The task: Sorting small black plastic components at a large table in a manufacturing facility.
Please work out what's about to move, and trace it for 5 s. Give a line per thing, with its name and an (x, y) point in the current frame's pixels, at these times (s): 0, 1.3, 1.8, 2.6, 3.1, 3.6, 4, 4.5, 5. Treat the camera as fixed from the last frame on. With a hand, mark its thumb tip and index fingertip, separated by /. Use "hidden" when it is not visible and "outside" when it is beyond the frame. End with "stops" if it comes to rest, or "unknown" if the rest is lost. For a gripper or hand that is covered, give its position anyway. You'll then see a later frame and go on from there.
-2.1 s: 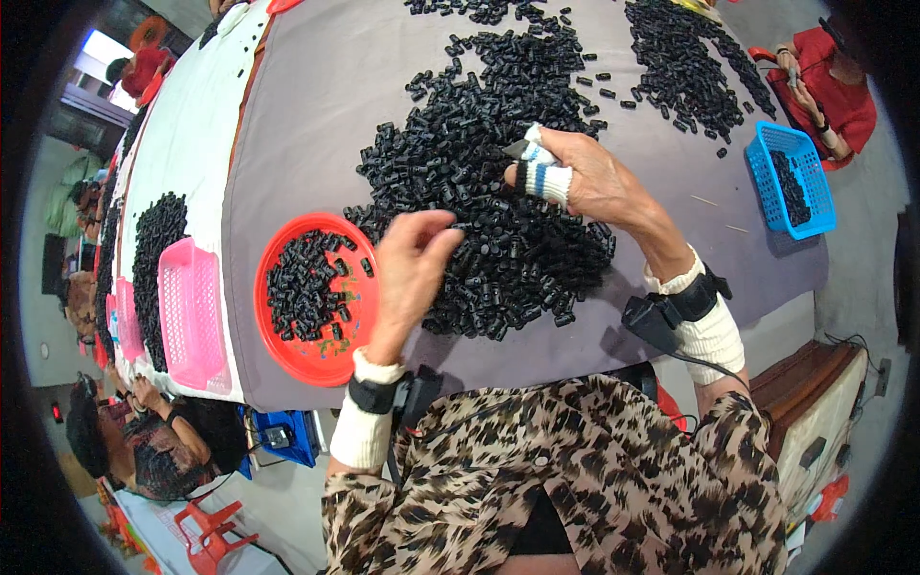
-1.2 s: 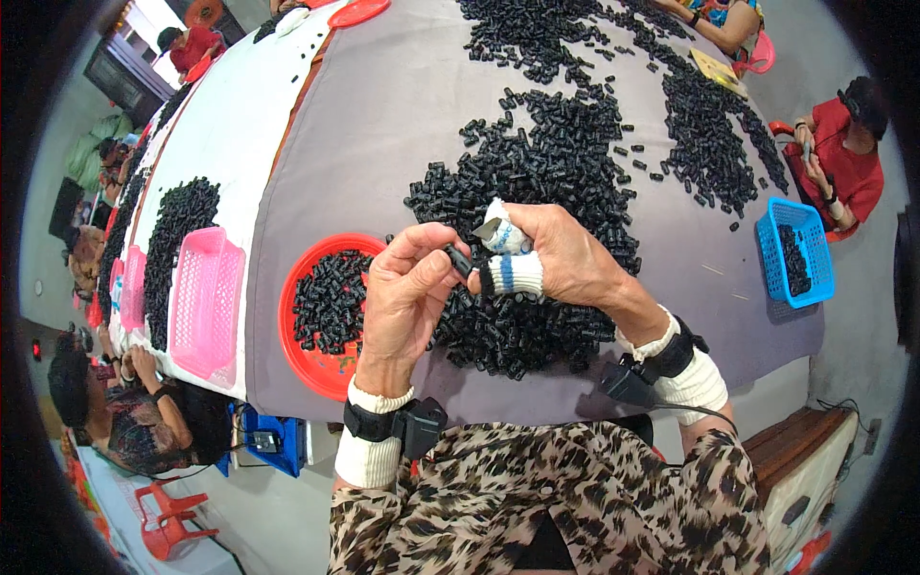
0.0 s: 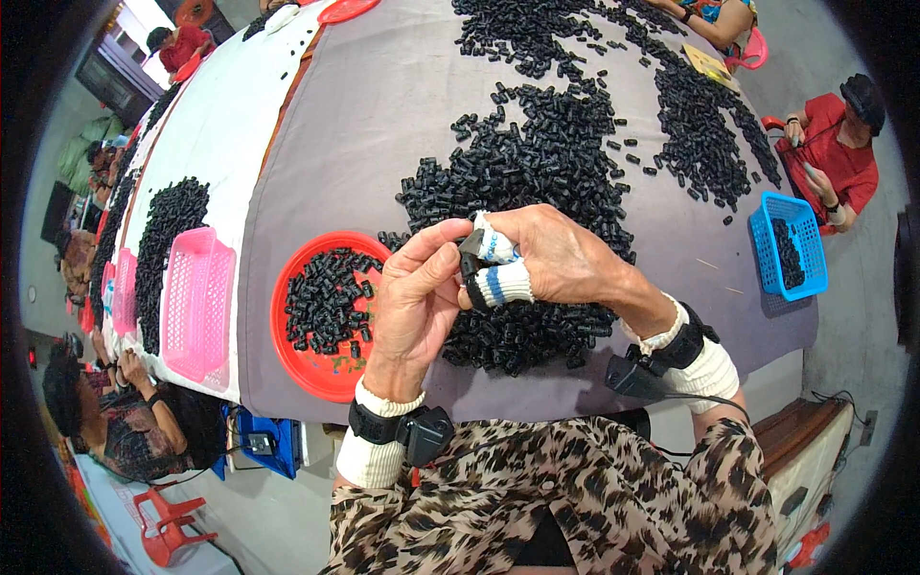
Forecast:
small metal trimming blade: (471, 243) (482, 253) (483, 256) (500, 234) (496, 239) (490, 249) (493, 250) (494, 253) (495, 258)
small black plastic component: (469, 264) (478, 274) (477, 275) (489, 261) (484, 261) (487, 270) stops
left hand: (444, 246)/(461, 223) (459, 259)/(470, 236) (460, 256)/(471, 235) (476, 251)/(479, 230) (462, 251)/(479, 230) (467, 251)/(478, 231) stops
right hand: (472, 289)/(496, 261) (476, 309)/(497, 275) (475, 301)/(496, 273) (485, 290)/(508, 262) (488, 295)/(507, 265) (493, 301)/(503, 271) stops

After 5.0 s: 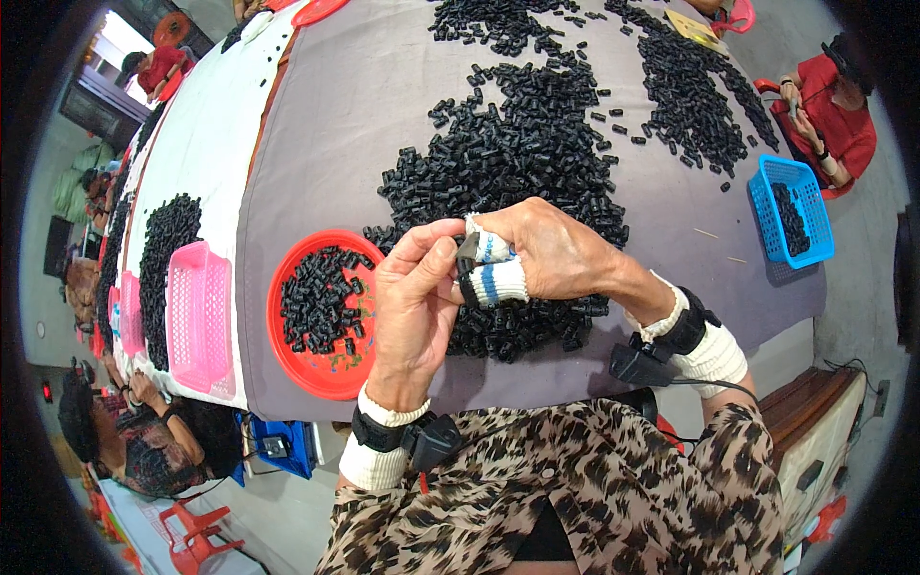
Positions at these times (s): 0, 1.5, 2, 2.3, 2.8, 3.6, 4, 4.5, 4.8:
small metal trimming blade: (469, 246) (499, 221) (478, 234) (470, 246) (527, 166) (537, 201) (478, 208) (450, 200) (452, 198)
small black plastic component: (464, 264) (467, 243) (465, 253) (466, 264) hidden hidden hidden hidden hidden
left hand: (442, 240)/(453, 223) (435, 224)/(461, 213) (437, 224)/(461, 219) (439, 231)/(459, 225) (311, 269)/(309, 259) (515, 280)/(510, 267) (415, 223)/(427, 196) (400, 232)/(416, 203) (421, 225)/(437, 218)
right hand: (465, 289)/(484, 261) (481, 261)/(483, 244) (468, 286)/(489, 253) (467, 290)/(493, 266) (529, 188)/(518, 195) (535, 229)/(539, 232) (467, 257)/(487, 237) (438, 260)/(450, 223) (453, 244)/(449, 214)

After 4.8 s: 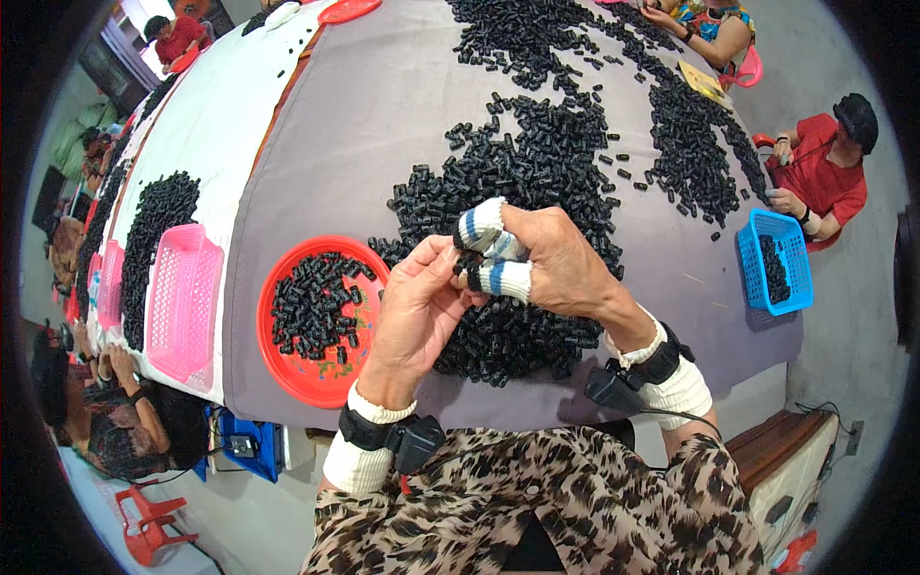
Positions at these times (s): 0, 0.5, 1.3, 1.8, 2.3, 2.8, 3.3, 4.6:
small metal trimming blade: (480, 224) (480, 222) (493, 256) (504, 266) (527, 250) (539, 250) (535, 255) (506, 261)
small black plastic component: (463, 263) (455, 250) (487, 274) (486, 268) (498, 260) (504, 270) (499, 273) (503, 281)
left hand: (444, 245)/(459, 241) (431, 248)/(454, 234) (467, 250)/(486, 238) (472, 248)/(486, 237) (484, 256)/(486, 235) (487, 257)/(505, 242) (473, 253)/(497, 244) (483, 264)/(498, 246)
right hand: (476, 267)/(475, 239) (473, 252)/(481, 243) (489, 306)/(506, 276) (497, 304)/(517, 279) (508, 284)/(514, 271) (515, 285)/(507, 280) (511, 287)/(509, 277) (498, 313)/(515, 287)

